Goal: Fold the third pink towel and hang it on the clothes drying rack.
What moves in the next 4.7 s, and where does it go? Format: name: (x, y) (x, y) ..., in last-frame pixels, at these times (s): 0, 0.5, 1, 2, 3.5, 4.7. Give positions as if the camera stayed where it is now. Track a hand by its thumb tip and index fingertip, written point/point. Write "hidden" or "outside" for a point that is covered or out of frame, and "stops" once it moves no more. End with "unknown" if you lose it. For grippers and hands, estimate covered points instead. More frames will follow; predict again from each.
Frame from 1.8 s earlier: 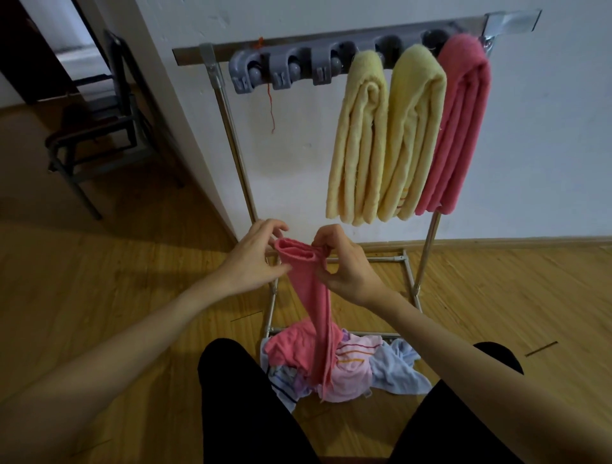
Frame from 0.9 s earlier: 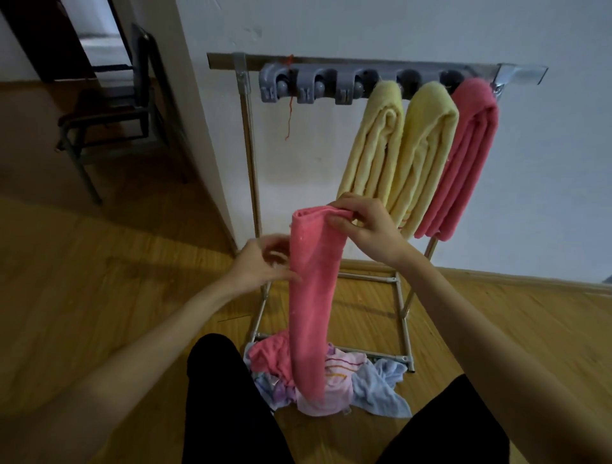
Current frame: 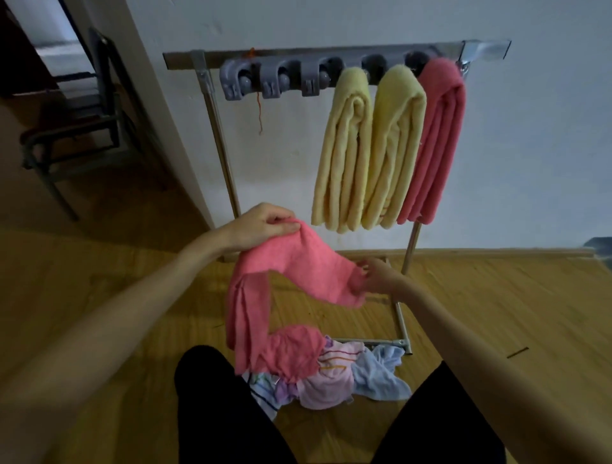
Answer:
pink towel: (277, 253) (274, 270) (299, 244) (286, 117) (302, 181) (324, 158)
left hand: (300, 226)/(291, 240) (293, 240)/(292, 252) (273, 233)/(290, 212) (241, 143)/(263, 92) (290, 120)/(315, 91) (294, 133)/(290, 131)
right hand: (357, 291)/(356, 270) (295, 262)/(300, 261) (347, 223)/(345, 215) (336, 140)/(305, 112) (328, 143)/(322, 114) (330, 171)/(319, 165)

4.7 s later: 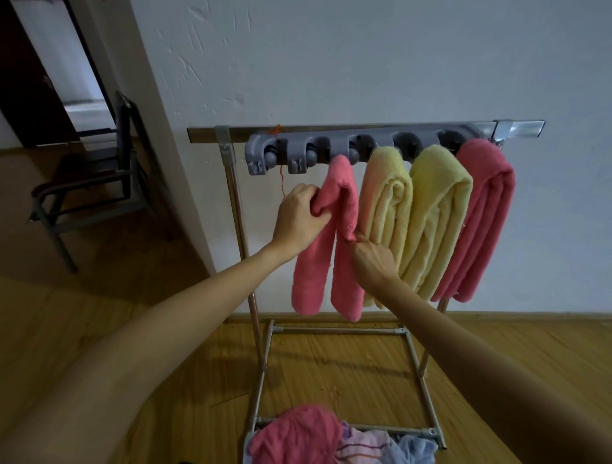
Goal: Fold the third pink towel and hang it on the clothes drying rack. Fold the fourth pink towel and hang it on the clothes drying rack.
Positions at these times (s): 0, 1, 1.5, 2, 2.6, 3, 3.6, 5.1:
pink towel: (344, 225) (346, 242) stops
pink towel: (298, 437) (298, 437) (298, 437) (298, 437) (295, 428) (307, 417) (325, 421) (340, 418)
left hand: (323, 210)/(318, 209) (303, 343)/(307, 339) (277, 458)/(280, 461) outside (301, 450)/(303, 452) (312, 421)/(311, 425) (330, 400)/(327, 398) (317, 340)/(331, 347)
right hand: (360, 250)/(346, 240) (359, 346)/(340, 318) outside/(329, 441) outside/(323, 448) outside (327, 440)/(325, 429) (369, 374)/(368, 381) (344, 426)/(363, 421)

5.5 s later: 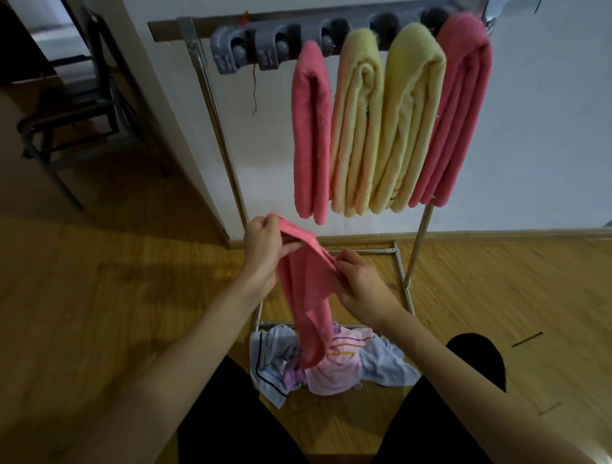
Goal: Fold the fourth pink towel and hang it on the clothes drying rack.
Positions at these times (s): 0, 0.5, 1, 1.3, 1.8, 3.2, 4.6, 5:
pink towel: (308, 287) (316, 298) (313, 278) (315, 272) (322, 283) (300, 299) (318, 304) (321, 298)
left hand: (275, 216)/(287, 220) (268, 243)/(264, 251) (265, 201)/(254, 208) (250, 158)/(259, 164) (269, 213)/(314, 209) (278, 230)/(293, 212) (300, 221)/(284, 202) (311, 230)/(291, 192)
right hand: (334, 276)/(335, 282) (346, 259)/(348, 265) (364, 226)/(356, 217) (368, 179)/(363, 168) (359, 180)/(365, 159) (280, 238)/(278, 226) (329, 229)/(315, 210) (325, 210)/(310, 203)

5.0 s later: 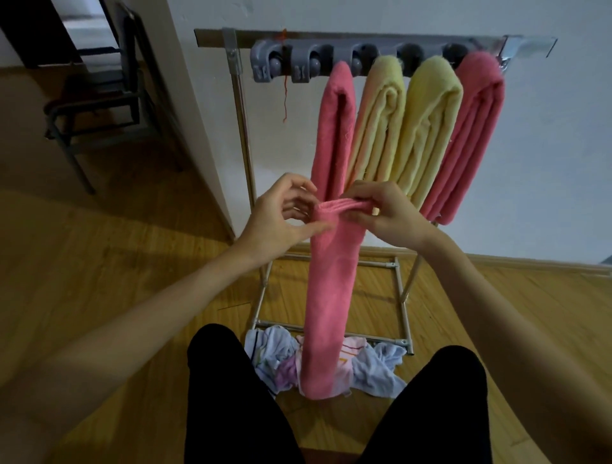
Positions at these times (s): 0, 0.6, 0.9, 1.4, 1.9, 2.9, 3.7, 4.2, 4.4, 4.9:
pink towel: (328, 297) (328, 268) (319, 265) (309, 268) (325, 265) (323, 144) (340, 31) (331, 60) (341, 59) (345, 75)
left hand: (330, 230)/(315, 194) (314, 280)/(313, 282) (299, 258)/(303, 258) (344, 249)/(338, 259) (328, 252)/(309, 257) (288, 143)/(304, 138) (291, 49)/(311, 23) (294, 75)/(313, 52) (304, 67)/(325, 48) (317, 84)/(335, 67)
right hand: (344, 214)/(331, 206) (370, 186)/(362, 179) (423, 249)/(421, 245) (357, 291)/(341, 267) (345, 252)/(357, 254) (367, 159)/(356, 154) (386, 67)/(374, 55) (365, 101)/(355, 89) (372, 109)/(362, 91) (370, 125)/(364, 116)

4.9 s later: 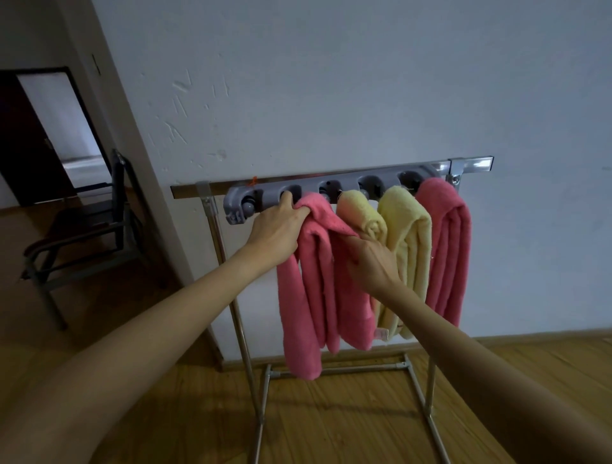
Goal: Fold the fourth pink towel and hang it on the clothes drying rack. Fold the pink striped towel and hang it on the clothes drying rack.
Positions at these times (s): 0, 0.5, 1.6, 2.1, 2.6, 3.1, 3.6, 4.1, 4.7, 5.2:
pink towel: (320, 282) (320, 282) (320, 282) (292, 283) (275, 278) (291, 272) (316, 297) stops
pink towel: (316, 209) (309, 223) (325, 268) (319, 275) (296, 279) (314, 272) (299, 301) stops
left hand: (290, 225)/(305, 207) (296, 262)/(294, 236) (324, 321)/(317, 306) (293, 315)/(293, 312) (266, 295)/(265, 298) (283, 302)/(282, 304) (315, 368)/(312, 338) outside outside outside
right hand: (349, 254)/(341, 244) (341, 279)/(331, 255) (343, 297)/(329, 275) (328, 305)/(346, 285) (300, 312)/(306, 307) (328, 310)/(334, 323) (337, 344)/(338, 339) outside outside outside

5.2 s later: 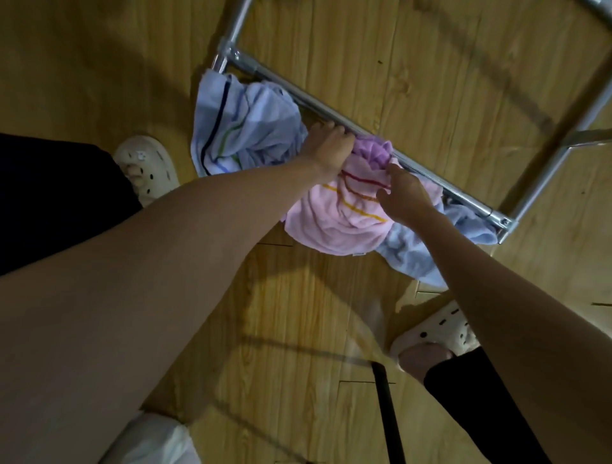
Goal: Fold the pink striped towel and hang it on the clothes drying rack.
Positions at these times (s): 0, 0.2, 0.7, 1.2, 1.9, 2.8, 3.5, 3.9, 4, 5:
light pink striped towel: (344, 209) (343, 209) (349, 229) (381, 351) hidden hidden hidden hidden hidden hidden
left hand: (338, 151)/(342, 142) (347, 159)/(344, 158) (328, 207)/(347, 203) (270, 330)/(275, 306) unknown
right hand: (382, 189)/(390, 168) (378, 191)/(381, 161) (413, 244)/(407, 215) (545, 438)/outside unknown

